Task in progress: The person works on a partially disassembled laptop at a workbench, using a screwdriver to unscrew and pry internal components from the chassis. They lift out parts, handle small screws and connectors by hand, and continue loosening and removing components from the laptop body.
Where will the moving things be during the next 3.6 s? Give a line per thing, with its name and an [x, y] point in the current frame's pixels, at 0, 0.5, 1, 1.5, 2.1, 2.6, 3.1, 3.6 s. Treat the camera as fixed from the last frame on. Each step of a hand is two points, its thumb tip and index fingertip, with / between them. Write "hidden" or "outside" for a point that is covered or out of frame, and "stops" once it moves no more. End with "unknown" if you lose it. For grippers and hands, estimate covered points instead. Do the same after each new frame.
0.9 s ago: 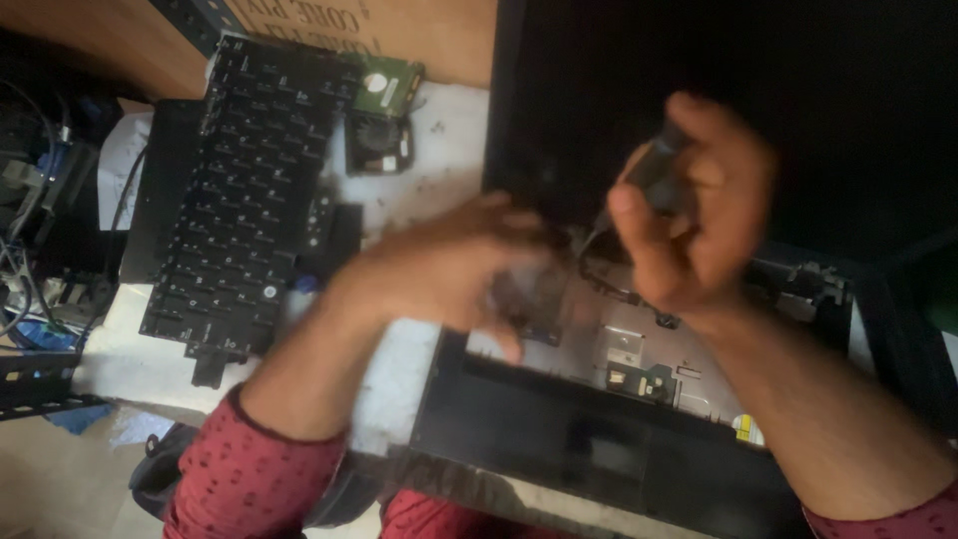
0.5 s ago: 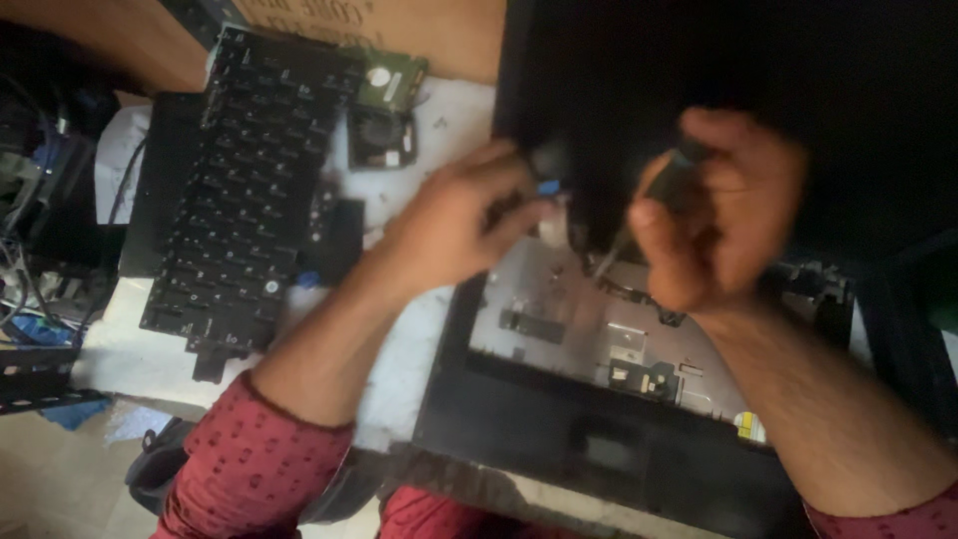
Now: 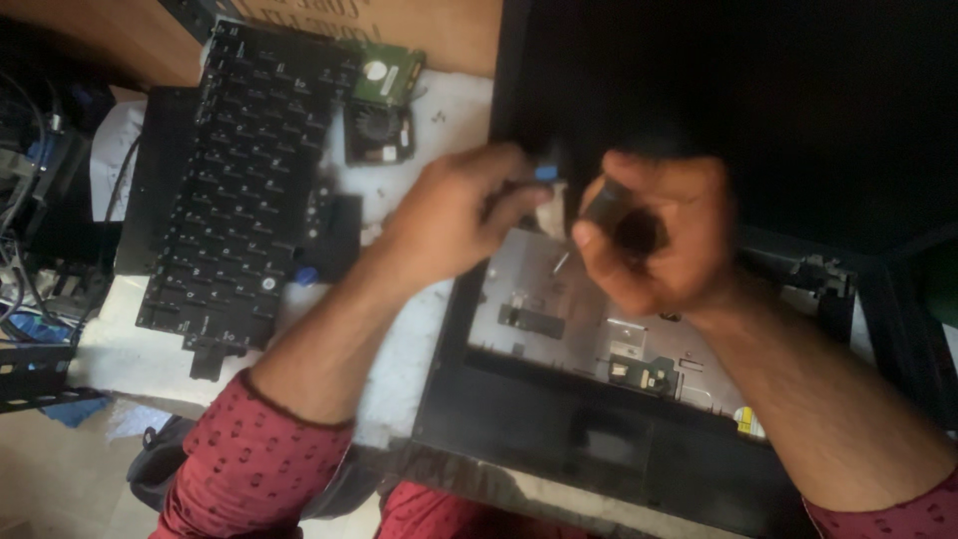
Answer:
dark-handled screwdriver: [599, 210] [628, 253] [623, 228] [636, 225] [664, 208] [643, 209] hidden hidden
ribbon cable with blue pull tab: [548, 189] [547, 190] [546, 230] [543, 234] [555, 224] [541, 219] hidden hidden
left hand: [542, 198]/[524, 189] [544, 202]/[525, 194] [552, 261]/[568, 199] [571, 258]/[574, 237] [580, 256]/[580, 218] [582, 250]/[584, 208] [580, 249]/[571, 210] [581, 250]/[589, 216]
right hand: [579, 230]/[600, 159] [569, 281]/[585, 230] [585, 255]/[590, 220] [576, 255]/[592, 216] [587, 231]/[596, 213] [574, 234]/[590, 206] [594, 220]/[594, 214] [583, 227]/[600, 212]

